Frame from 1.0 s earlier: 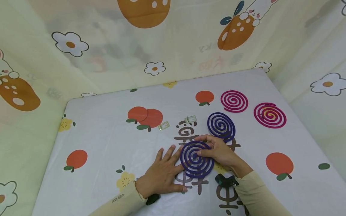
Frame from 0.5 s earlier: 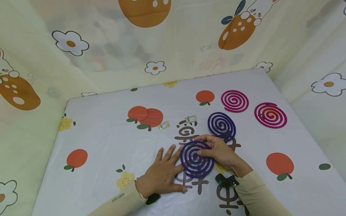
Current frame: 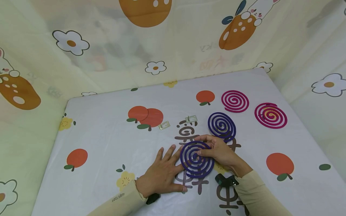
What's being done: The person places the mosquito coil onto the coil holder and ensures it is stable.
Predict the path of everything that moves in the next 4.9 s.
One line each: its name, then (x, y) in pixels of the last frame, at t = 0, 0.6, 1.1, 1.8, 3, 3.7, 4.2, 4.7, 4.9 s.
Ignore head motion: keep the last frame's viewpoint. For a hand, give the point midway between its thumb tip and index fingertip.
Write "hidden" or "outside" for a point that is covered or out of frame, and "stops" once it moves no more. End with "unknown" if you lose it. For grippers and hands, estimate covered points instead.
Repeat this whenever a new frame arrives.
right hand: (201, 145) (200, 145) (200, 146) (201, 145) (199, 146) (202, 144) (209, 148) (211, 155) (211, 155)

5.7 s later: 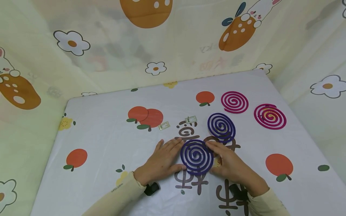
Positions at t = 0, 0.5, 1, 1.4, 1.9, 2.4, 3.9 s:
purple mosquito coil: (197, 157) (197, 157) (196, 157) (196, 153) (195, 152) (195, 152) (190, 139)
left hand: (190, 152) (189, 156) (193, 167) (194, 164) (194, 159) (187, 147) (184, 136)
right hand: (212, 155) (212, 156) (212, 156) (211, 154) (210, 152) (210, 152) (204, 143)

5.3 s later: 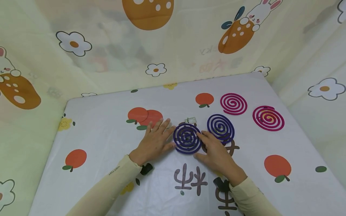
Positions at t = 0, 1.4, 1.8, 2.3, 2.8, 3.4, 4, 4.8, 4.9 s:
pink mosquito coil: (268, 118) (268, 118) (268, 118) (268, 118) (267, 118) (268, 123) (267, 124) (262, 136) (260, 137)
small metal coil holder: (190, 121) (190, 121) (190, 121) (192, 120) (192, 119) (185, 119) (180, 114) (199, 162) (202, 167)
left hand: (181, 134) (190, 112) (193, 118) (195, 120) (195, 120) (187, 118) (182, 115) (200, 160) (203, 165)
right hand: (201, 142) (256, 114) (272, 110) (279, 115) (277, 117) (279, 122) (278, 120) (273, 131) (271, 133)

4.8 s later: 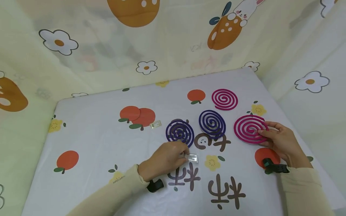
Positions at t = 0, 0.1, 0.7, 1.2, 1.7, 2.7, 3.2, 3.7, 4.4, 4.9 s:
pink mosquito coil: (251, 129) (249, 130) (236, 142) (226, 152) (216, 157) (207, 159) (205, 160) (205, 160) (205, 160) (206, 158)
small metal coil holder: (191, 158) (194, 162) (202, 165) (203, 165) hidden hidden hidden hidden hidden hidden
left hand: (193, 156) (195, 160) (204, 164) (201, 168) (202, 174) (207, 174) unknown
right hand: (262, 125) (260, 126) (249, 137) (236, 145) (224, 146) (215, 147) stops

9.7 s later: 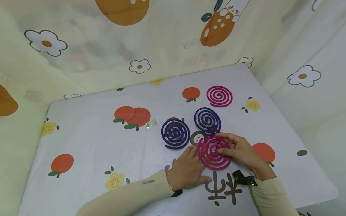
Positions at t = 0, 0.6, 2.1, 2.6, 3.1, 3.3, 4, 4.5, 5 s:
left hand: (215, 164) (206, 154) (211, 154) (211, 154) (212, 151) (203, 142) (156, 119) (156, 123) (156, 126)
right hand: (220, 141) (222, 142) (229, 148) (229, 148) (233, 137) (235, 128) (234, 95) (233, 99) (236, 102)

